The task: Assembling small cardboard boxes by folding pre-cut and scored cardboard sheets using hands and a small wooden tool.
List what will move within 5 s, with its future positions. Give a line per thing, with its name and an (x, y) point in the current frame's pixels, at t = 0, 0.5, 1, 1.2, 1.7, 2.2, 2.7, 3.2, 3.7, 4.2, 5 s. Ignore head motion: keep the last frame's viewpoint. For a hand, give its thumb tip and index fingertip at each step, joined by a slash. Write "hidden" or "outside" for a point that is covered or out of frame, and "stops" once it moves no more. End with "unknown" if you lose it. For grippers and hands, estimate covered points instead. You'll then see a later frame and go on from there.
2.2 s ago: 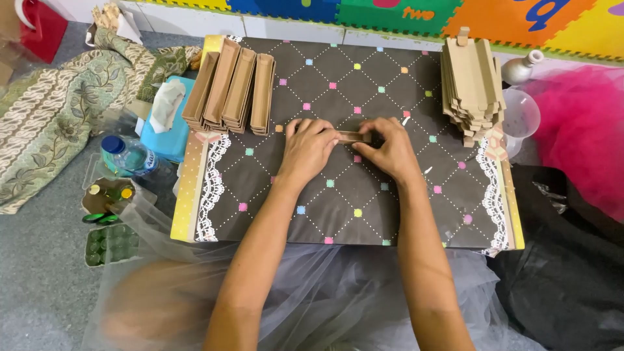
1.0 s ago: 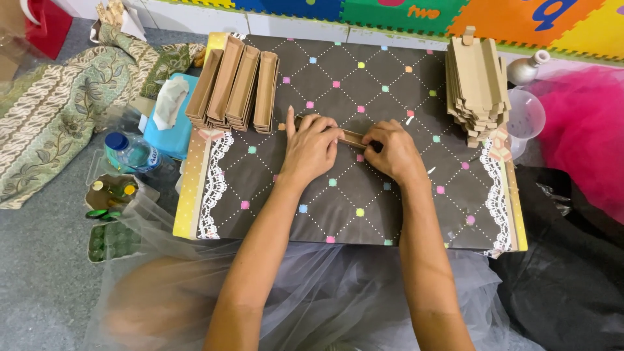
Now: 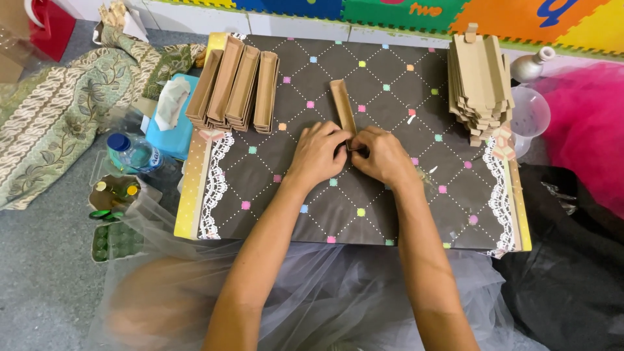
narrow brown cardboard tray: (344, 114) (356, 114) (361, 135) (358, 137) (353, 136) (352, 135) (351, 129) (351, 129) (352, 135) (348, 137) (356, 119)
left hand: (344, 150)/(349, 141) (351, 153)/(344, 141) (338, 147)/(339, 139) (334, 145)/(335, 141) (338, 146)/(338, 141) (329, 142)/(335, 137) (320, 138)/(328, 126) (319, 140)/(319, 136) (335, 143)/(336, 140) (335, 142)/(338, 139) (342, 146)/(341, 137)
right hand: (353, 156)/(355, 148) (352, 156)/(357, 139) (355, 146)/(358, 141) (354, 149)/(358, 145) (360, 148)/(362, 144) (371, 146)/(372, 139) (384, 141)/(382, 135) (383, 141)/(383, 136) (363, 145)/(366, 139) (364, 151)/(363, 141) (352, 148)/(352, 132)

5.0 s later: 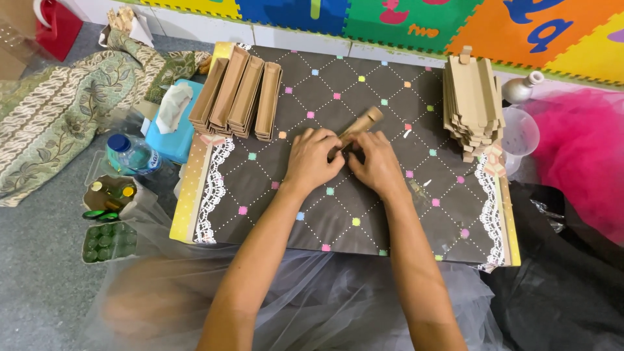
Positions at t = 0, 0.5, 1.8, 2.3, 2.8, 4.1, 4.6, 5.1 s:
narrow brown cardboard tray: (353, 131) (346, 141) (348, 144) (350, 144) (349, 141) (346, 146) (336, 122) (201, 81)
left hand: (339, 156)/(338, 148) (315, 146)/(319, 146) (334, 152)/(336, 148) (334, 150)/(332, 149) (322, 148)/(333, 143) (333, 155)/(337, 154) (314, 146)/(323, 137) (200, 107)/(193, 95)
right hand: (348, 159)/(349, 143) (367, 154)/(367, 145) (356, 154)/(359, 152) (361, 155)/(366, 150) (368, 153)/(369, 147) (353, 155)/(354, 151) (354, 142)/(365, 127) (356, 137)/(365, 131)

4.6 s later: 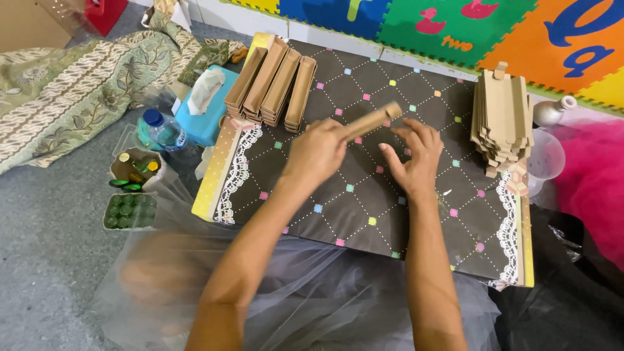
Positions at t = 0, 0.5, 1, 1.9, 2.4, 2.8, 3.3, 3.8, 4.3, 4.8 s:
narrow brown cardboard tray: (365, 124) (239, 69) (248, 70) stops
pre-cut cardboard box sheet with end tabs: (506, 109) (506, 109) (506, 109) (506, 109) (515, 105) (517, 83) (380, 125) (382, 128) stops
left hand: (340, 145)/(350, 137) (235, 94)/(230, 82) (241, 68)/(234, 73) (420, 177)/(425, 170) (408, 173)/(415, 168) (401, 154)/(410, 146) (375, 160)/(384, 145) (374, 156)/(353, 127) (361, 153)/(352, 133) (358, 153)/(356, 150)
right hand: (381, 145)/(393, 132) (383, 141)/(392, 136) (387, 140)/(391, 139) (473, 109)/(494, 106) (495, 122)/(496, 125) (509, 103)/(511, 105) (388, 156)/(386, 147) (392, 159)/(395, 153) (390, 158)/(390, 149) (382, 160)/(387, 154)

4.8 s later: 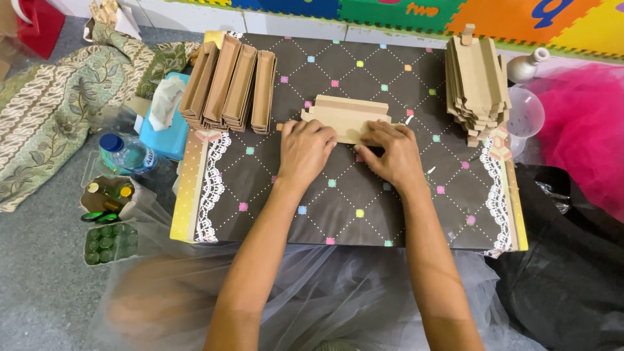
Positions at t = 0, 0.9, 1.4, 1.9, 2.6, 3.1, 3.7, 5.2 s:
left hand: (333, 144)/(330, 141) (330, 138)/(336, 132) (336, 127)/(337, 128) (347, 138)/(347, 141) (349, 164)/(344, 136) (348, 161)/(338, 136) (335, 140)/(336, 137) (340, 128)/(341, 123)
right hand: (359, 148)/(363, 141) (358, 138)/(361, 135) (364, 137)/(363, 139) (356, 155)/(356, 146) (351, 157)/(355, 137) (354, 155)/(361, 136) (367, 136)/(367, 137) (354, 130)/(350, 123)

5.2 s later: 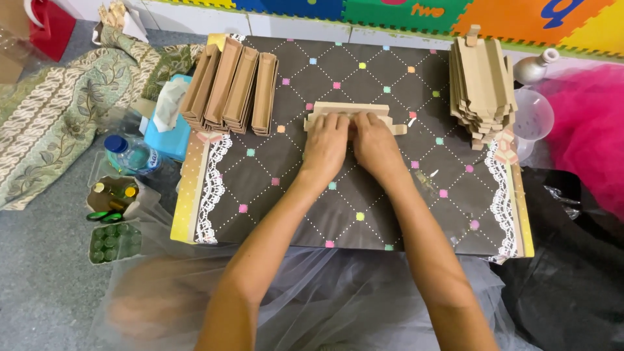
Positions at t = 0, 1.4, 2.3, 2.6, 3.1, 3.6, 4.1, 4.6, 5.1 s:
pre-cut cardboard box sheet with end tabs: (351, 121) (350, 129) (353, 129) (354, 129) (355, 135) (353, 131) (348, 124) (349, 125) (352, 128)
left hand: (343, 129)/(344, 125) (335, 116)/(337, 122) (349, 135)/(346, 116) (345, 136)/(333, 113) (346, 138)/(341, 124) (346, 135)/(346, 125) (345, 138)/(343, 113) (347, 139)/(343, 115) (341, 137)/(339, 134)
right hand: (358, 132)/(354, 125) (360, 118)/(356, 120) (352, 132)/(365, 115) (361, 130)/(381, 116) (368, 127)/(366, 127) (354, 135)/(353, 121) (351, 138)/(352, 116) (354, 139)/(354, 123) (359, 137)/(360, 133)

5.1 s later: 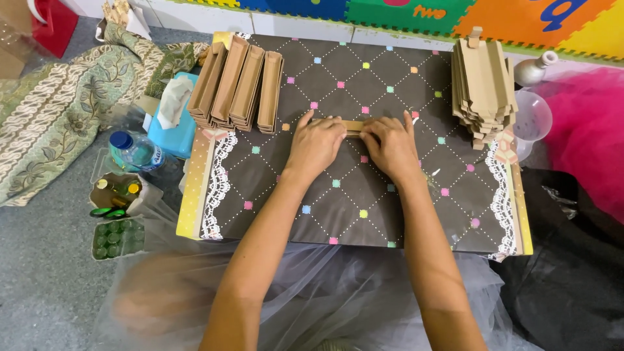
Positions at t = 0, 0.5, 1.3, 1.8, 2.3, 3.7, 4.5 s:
pre-cut cardboard box sheet with end tabs: (354, 128) (352, 131) (350, 132) (352, 135) (352, 136) (351, 163) (353, 166)
left hand: (343, 137)/(342, 134) (343, 138)/(344, 133) (340, 137)/(341, 134) (344, 140)/(344, 137) (343, 142)/(346, 136) (351, 153)/(351, 123) (353, 157)/(340, 119)

